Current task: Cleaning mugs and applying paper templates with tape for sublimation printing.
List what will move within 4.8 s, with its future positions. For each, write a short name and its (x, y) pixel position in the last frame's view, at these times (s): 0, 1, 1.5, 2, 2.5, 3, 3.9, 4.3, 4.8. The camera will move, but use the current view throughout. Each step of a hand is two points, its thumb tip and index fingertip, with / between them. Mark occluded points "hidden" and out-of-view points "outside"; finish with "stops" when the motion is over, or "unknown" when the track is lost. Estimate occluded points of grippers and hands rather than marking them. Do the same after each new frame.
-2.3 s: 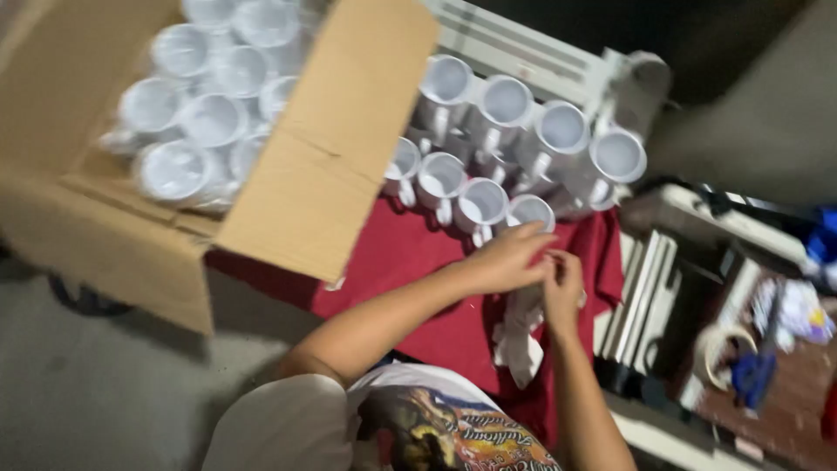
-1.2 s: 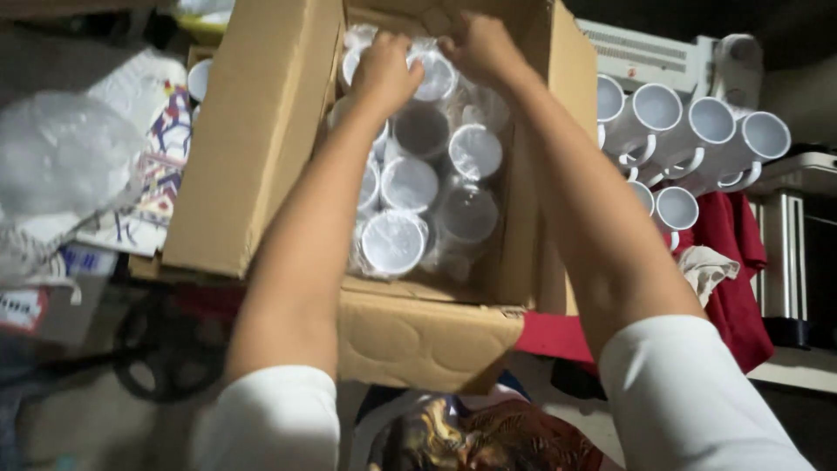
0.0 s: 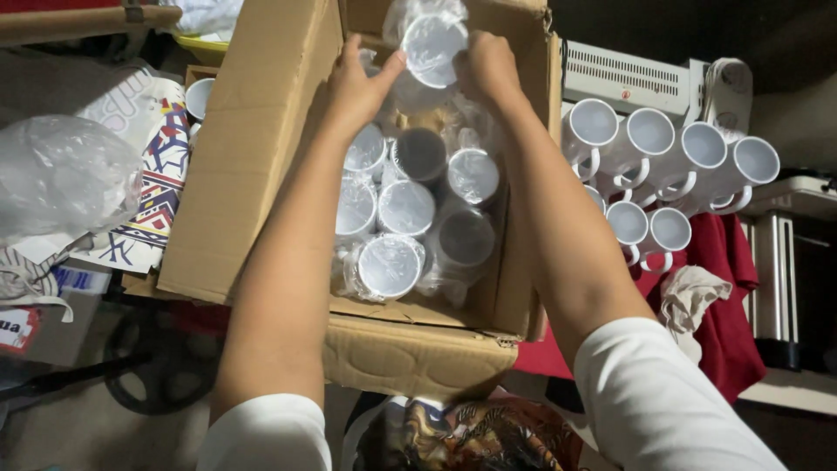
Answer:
white ceramic mug: (433, 55) (380, 36) (403, 69) (435, 55) (444, 30) (454, 23) (423, 24) (533, 64) (681, 164)
clear plastic mug bag: (428, 46) (397, 56) (394, 73) (433, 48) (427, 101) (429, 93) (472, 105) stops
left hand: (402, 61)/(353, 34) (331, 34)/(336, 1) (399, 60)/(349, 12) (418, 59)/(402, 36) (392, 70)/(390, 53) (433, 115)/(425, 115) (422, 39)/(406, 7) (596, 159)/(547, 94) (695, 219)/(664, 213)
right hand: (462, 55)/(468, 57) (380, 130)/(395, 124) (426, 56)/(425, 31) (467, 38)/(460, 29) (489, 2)/(470, 9) (502, 16)/(488, 17) (463, 43)/(478, 13) (560, 106)/(524, 113) (679, 197)/(642, 209)

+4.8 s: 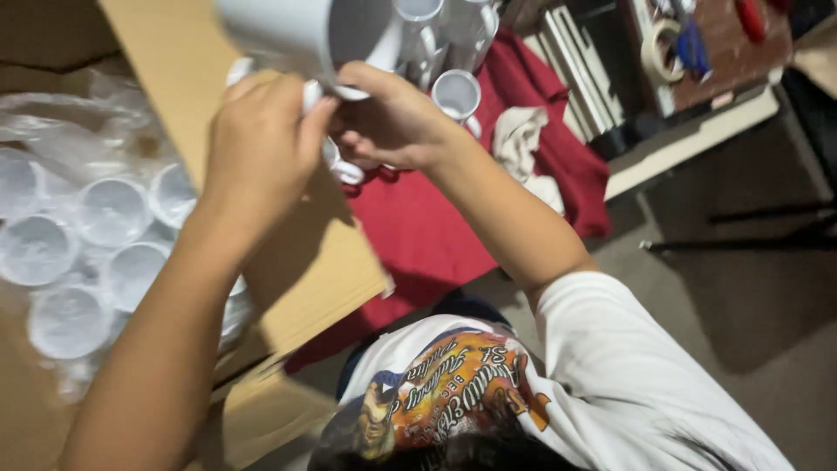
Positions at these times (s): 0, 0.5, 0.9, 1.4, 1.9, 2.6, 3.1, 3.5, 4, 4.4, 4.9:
white ceramic mug: (307, 33) (384, 75) (386, 123) (384, 115) (378, 120) (403, 117) (402, 111) (400, 113) (400, 141) (390, 144) (394, 138)
off-white wiping cloth: (523, 150) (467, 178) (463, 143) (441, 110) (430, 134) (447, 141) (425, 179) (445, 125) (403, 202) (439, 154) (412, 191)
left hand: (331, 102)/(298, 118) (377, 99)/(364, 117) (393, 149)/(383, 157) (404, 155)/(389, 164) (396, 160)/(384, 166) (420, 165)/(407, 172) (422, 167)/(407, 174) (398, 167)/(386, 156) (393, 142)/(351, 110) (371, 139)/(366, 112) (391, 141)/(369, 111)
right hand: (343, 69)/(325, 107) (440, 184)/(459, 171) (488, 121)/(483, 118) (458, 114)/(450, 107) (436, 164)/(429, 130) (433, 189)/(430, 164) (443, 152)/(402, 137) (419, 161)/(412, 147) (432, 178)/(397, 140) (386, 219)/(377, 154) (400, 200)/(388, 175)

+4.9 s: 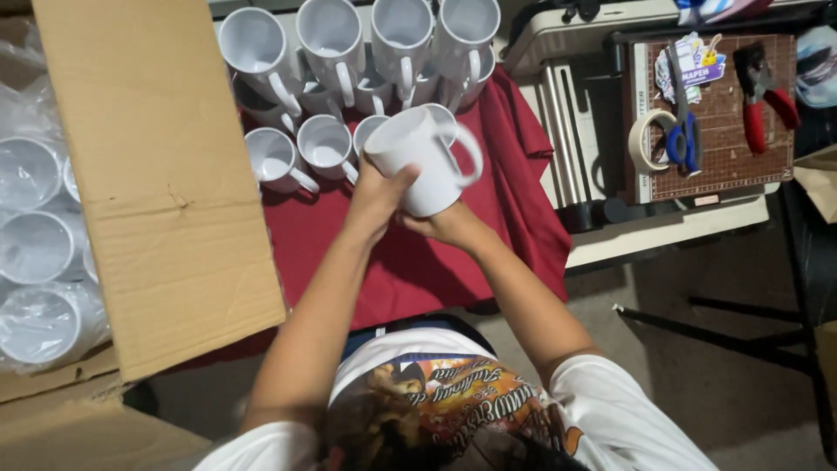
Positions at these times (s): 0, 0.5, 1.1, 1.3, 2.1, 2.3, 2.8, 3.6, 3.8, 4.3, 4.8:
white ceramic mug: (415, 161) (423, 165) (418, 161) (420, 158) (405, 165) (406, 161) (365, 138) (374, 149) (385, 152) (416, 191) (411, 188)
off-white wiping cloth: (421, 217) (388, 246) (385, 246) (387, 241) (395, 223) (385, 239) (428, 202) (461, 153) (452, 143) (461, 147) (458, 153)
left hand: (414, 166)/(397, 129) (388, 158)/(411, 146) (373, 148)/(361, 104) (422, 177)/(354, 118) (411, 154)/(366, 120) (399, 148)/(385, 120) (317, 123)/(357, 114) (324, 139)/(371, 122) (359, 149)/(363, 128) (387, 178)/(400, 135) (398, 181)/(387, 132)
right hand: (404, 221)/(399, 194) (425, 210)/(414, 167) (419, 200)/(406, 171) (419, 195)/(407, 163) (398, 203)/(393, 171) (417, 183)/(398, 157) (464, 185)/(431, 170) (468, 188)/(467, 141) (465, 194)/(463, 132) (482, 109)/(439, 121) (482, 118)/(444, 117)

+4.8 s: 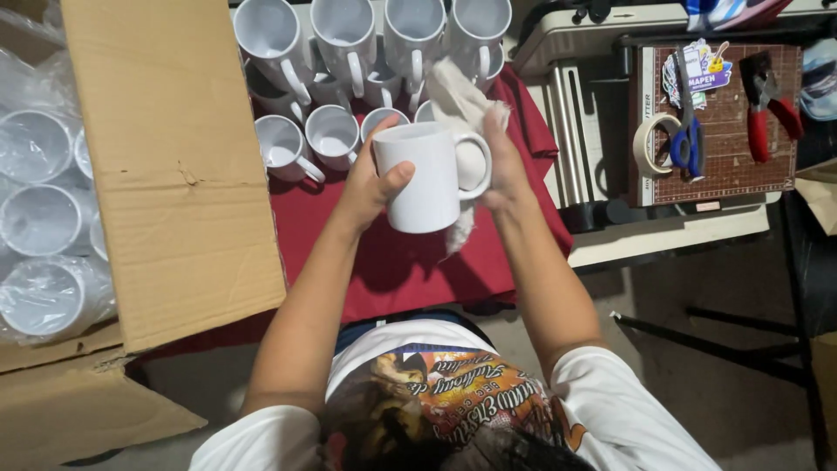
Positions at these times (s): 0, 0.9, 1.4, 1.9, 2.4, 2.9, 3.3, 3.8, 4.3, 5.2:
white ceramic mug: (418, 177) (397, 166) (405, 164) (420, 175) (417, 171) (445, 150) (443, 144) (443, 157) (437, 150) (429, 157)
off-white wiping cloth: (467, 144) (497, 155) (477, 139) (479, 176) (481, 189) (474, 198) (489, 142) (483, 161) (469, 148) (455, 174)
left hand: (407, 168)/(397, 119) (382, 152)/(370, 116) (397, 152)/(377, 112) (409, 162)/(398, 117) (391, 157)/(396, 114) (441, 158)/(406, 121) (471, 184)/(405, 117) (389, 159)/(420, 131) (424, 167)/(405, 117) (443, 183)/(399, 132)
right hand: (493, 109)/(454, 107) (538, 114)/(544, 145) (527, 116)/(478, 111) (481, 133)/(455, 119) (461, 139)/(451, 138) (483, 139)/(466, 127) (489, 136)/(483, 109) (499, 124)/(472, 114) (490, 143)/(487, 130) (465, 157)/(466, 122)

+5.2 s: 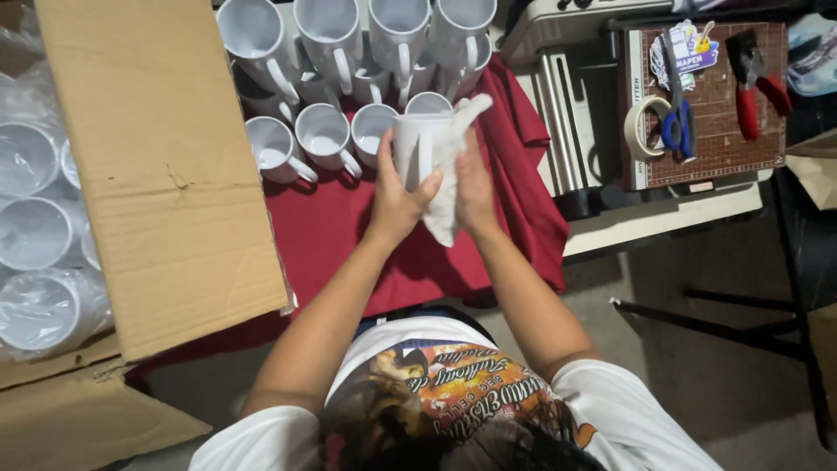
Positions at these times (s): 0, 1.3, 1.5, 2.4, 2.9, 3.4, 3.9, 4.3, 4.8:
white ceramic mug: (424, 152) (444, 178) (444, 160) (424, 179) (430, 170) (432, 162) (399, 127) (414, 136) (449, 187)
off-white wiping cloth: (451, 167) (486, 186) (484, 167) (440, 179) (457, 163) (464, 158) (427, 207) (350, 220) (377, 214)
left hand: (438, 178)/(392, 128) (415, 208)/(427, 143) (420, 194)/(418, 128) (440, 204)/(413, 149) (441, 215)/(419, 135) (440, 206)/(419, 130) (354, 122)/(403, 118) (365, 128)/(414, 124) (424, 165)/(452, 180)
right hand: (460, 150)/(460, 114) (494, 139)/(470, 131) (494, 118)/(469, 115) (432, 143)/(429, 116) (446, 135)/(442, 104) (470, 121)/(460, 107) (446, 180)/(440, 168) (358, 227)/(350, 214) (475, 187)/(474, 167)

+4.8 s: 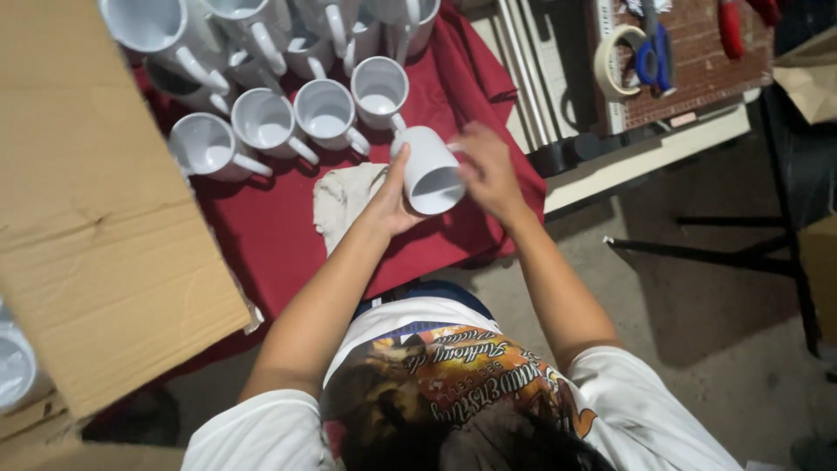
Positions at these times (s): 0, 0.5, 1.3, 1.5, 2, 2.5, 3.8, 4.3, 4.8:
white ceramic mug: (428, 170) (469, 161) (457, 145) stops
roll of masking tape: (621, 60) (621, 60) (621, 60) (621, 60) (607, 71) (565, 46) (465, 110) (445, 116) (453, 115)
blue-handled scissors: (653, 37) (653, 37) (709, 44) (703, 25) (680, 18) (687, 12) (651, 38) (693, 24) (552, 97)
left hand: (401, 146)/(433, 157) (432, 161)/(432, 178) (551, 125)/(544, 118) (601, 77)/(578, 71) (601, 72)/(595, 49) (576, 77)/(574, 46) (451, 91)/(458, 77) (437, 94)/(440, 87) (452, 102)/(453, 80)
right hand: (457, 164)/(453, 143) (481, 161)/(484, 169) (697, 75)/(701, 74) (671, 71)/(687, 55) (653, 72)/(675, 47) (591, 47)/(595, 41) (648, 77)/(673, 55) (693, 73)/(727, 25) (600, 141)/(576, 66)

